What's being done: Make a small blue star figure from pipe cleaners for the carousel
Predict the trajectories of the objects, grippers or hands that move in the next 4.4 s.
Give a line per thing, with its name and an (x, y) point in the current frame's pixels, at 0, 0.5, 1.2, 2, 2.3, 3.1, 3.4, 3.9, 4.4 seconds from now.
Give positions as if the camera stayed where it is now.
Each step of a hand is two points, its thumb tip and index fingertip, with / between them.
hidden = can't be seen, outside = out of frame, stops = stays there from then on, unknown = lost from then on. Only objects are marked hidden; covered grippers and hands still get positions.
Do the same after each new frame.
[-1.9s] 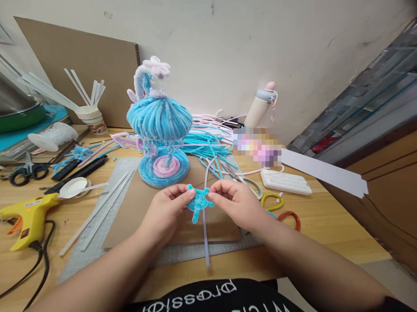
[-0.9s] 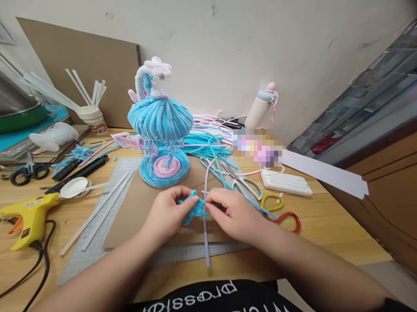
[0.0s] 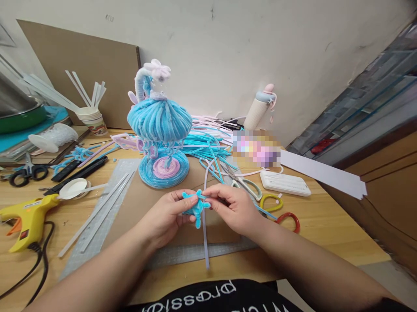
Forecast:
left hand: (201, 197)/(200, 198) (203, 200)/(200, 195) (205, 199)/(206, 203) (206, 203)/(203, 210) (205, 204)/(202, 205) (199, 196)/(195, 198) (201, 200)/(198, 201) (204, 205)/(201, 206) (209, 205)/(204, 201)
right hand: (208, 201)/(200, 197) (203, 202)/(203, 204) (204, 195)/(204, 198) (205, 212)/(204, 208) (207, 206)/(208, 203) (207, 202)/(208, 206) (210, 208)/(206, 211) (207, 208)/(208, 213) (207, 203)/(208, 211)

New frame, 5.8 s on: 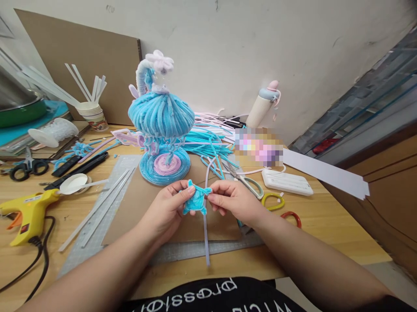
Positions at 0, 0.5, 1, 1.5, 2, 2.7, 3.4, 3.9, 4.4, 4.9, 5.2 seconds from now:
small blue pipe cleaner star: (197, 198) (197, 209) (198, 208) (198, 207) (195, 199) (194, 200) (195, 207) (196, 207) (198, 206) (200, 209) (204, 204)
left hand: (200, 188)/(196, 191) (203, 211)/(201, 212) (204, 197)/(200, 197) (204, 194)/(202, 200) (199, 187)/(194, 191) (199, 199)/(200, 200) (205, 196)/(201, 201) (204, 200)/(199, 202) (203, 204)/(202, 206) (204, 208)/(206, 209) (201, 191)/(199, 198)
right hand: (206, 198)/(208, 201) (206, 214)/(208, 217) (211, 201)/(203, 201) (208, 200)/(204, 201) (203, 202)/(197, 197) (204, 196)/(207, 206) (211, 203)/(204, 200) (206, 205)/(207, 209) (206, 208)/(211, 210) (211, 213)/(216, 212) (208, 190)/(215, 198)

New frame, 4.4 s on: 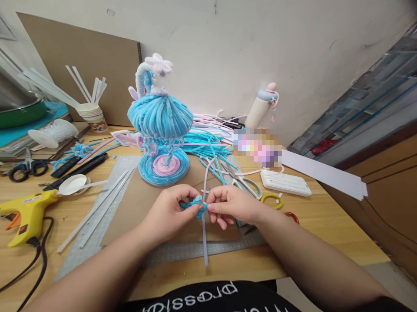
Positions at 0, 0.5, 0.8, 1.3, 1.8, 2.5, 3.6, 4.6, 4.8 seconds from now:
small blue pipe cleaner star: (197, 206) (198, 209) (202, 204) (203, 198) (206, 197) (205, 200) (198, 202) (200, 201) (208, 198)
left hand: (201, 204)/(200, 207) (203, 208)/(204, 210) (199, 192)/(197, 198) (202, 195)/(198, 198) (206, 200)/(201, 202) (203, 196)/(197, 203) (204, 198)/(198, 197) (200, 194)/(195, 196) (202, 196)/(198, 199)
right hand: (204, 208)/(210, 210) (209, 213)/(214, 212) (206, 191)/(213, 199) (202, 195)/(201, 197) (203, 191)/(205, 195) (201, 197)/(205, 203) (201, 198)/(202, 203) (201, 204)/(201, 199) (202, 200)/(204, 201)

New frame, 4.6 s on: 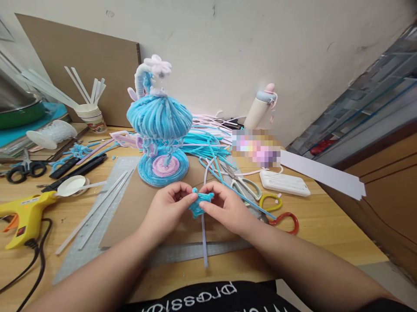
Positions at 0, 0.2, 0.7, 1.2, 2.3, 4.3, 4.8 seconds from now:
small blue pipe cleaner star: (199, 202) (208, 199) (206, 200) (208, 200) (208, 201) (192, 190) (192, 189)
left hand: (200, 195)/(195, 197) (202, 196)/(198, 200) (202, 202)/(201, 206) (199, 202)/(197, 210) (207, 197)/(201, 212) (184, 188)/(190, 182) (193, 198)/(192, 187)

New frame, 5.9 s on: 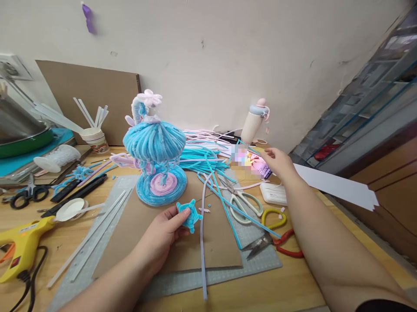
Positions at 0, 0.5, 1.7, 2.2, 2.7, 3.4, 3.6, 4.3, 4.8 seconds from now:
left hand: (192, 209)/(193, 213) (196, 214)/(196, 215) (196, 218)/(194, 217) stops

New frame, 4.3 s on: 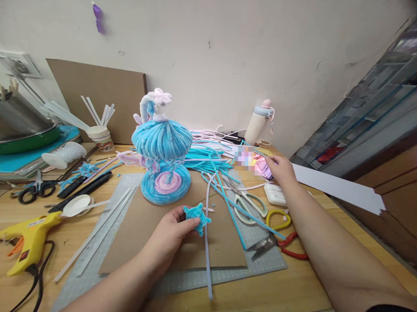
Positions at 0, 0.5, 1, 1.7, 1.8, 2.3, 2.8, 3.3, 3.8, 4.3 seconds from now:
small blue pipe cleaner star: (197, 218) (197, 217) (197, 215) (200, 216) (201, 217) (202, 215) (202, 216) (203, 217) (205, 222) (202, 219)
right hand: (265, 158)/(265, 160) (265, 158)/(265, 160) (262, 161)/(266, 160) (200, 210)/(200, 208) (203, 205)/(203, 207) (201, 214)/(201, 214) (202, 216)/(202, 216) (203, 216)/(206, 218) (207, 216)/(203, 217) (208, 211)/(208, 215)

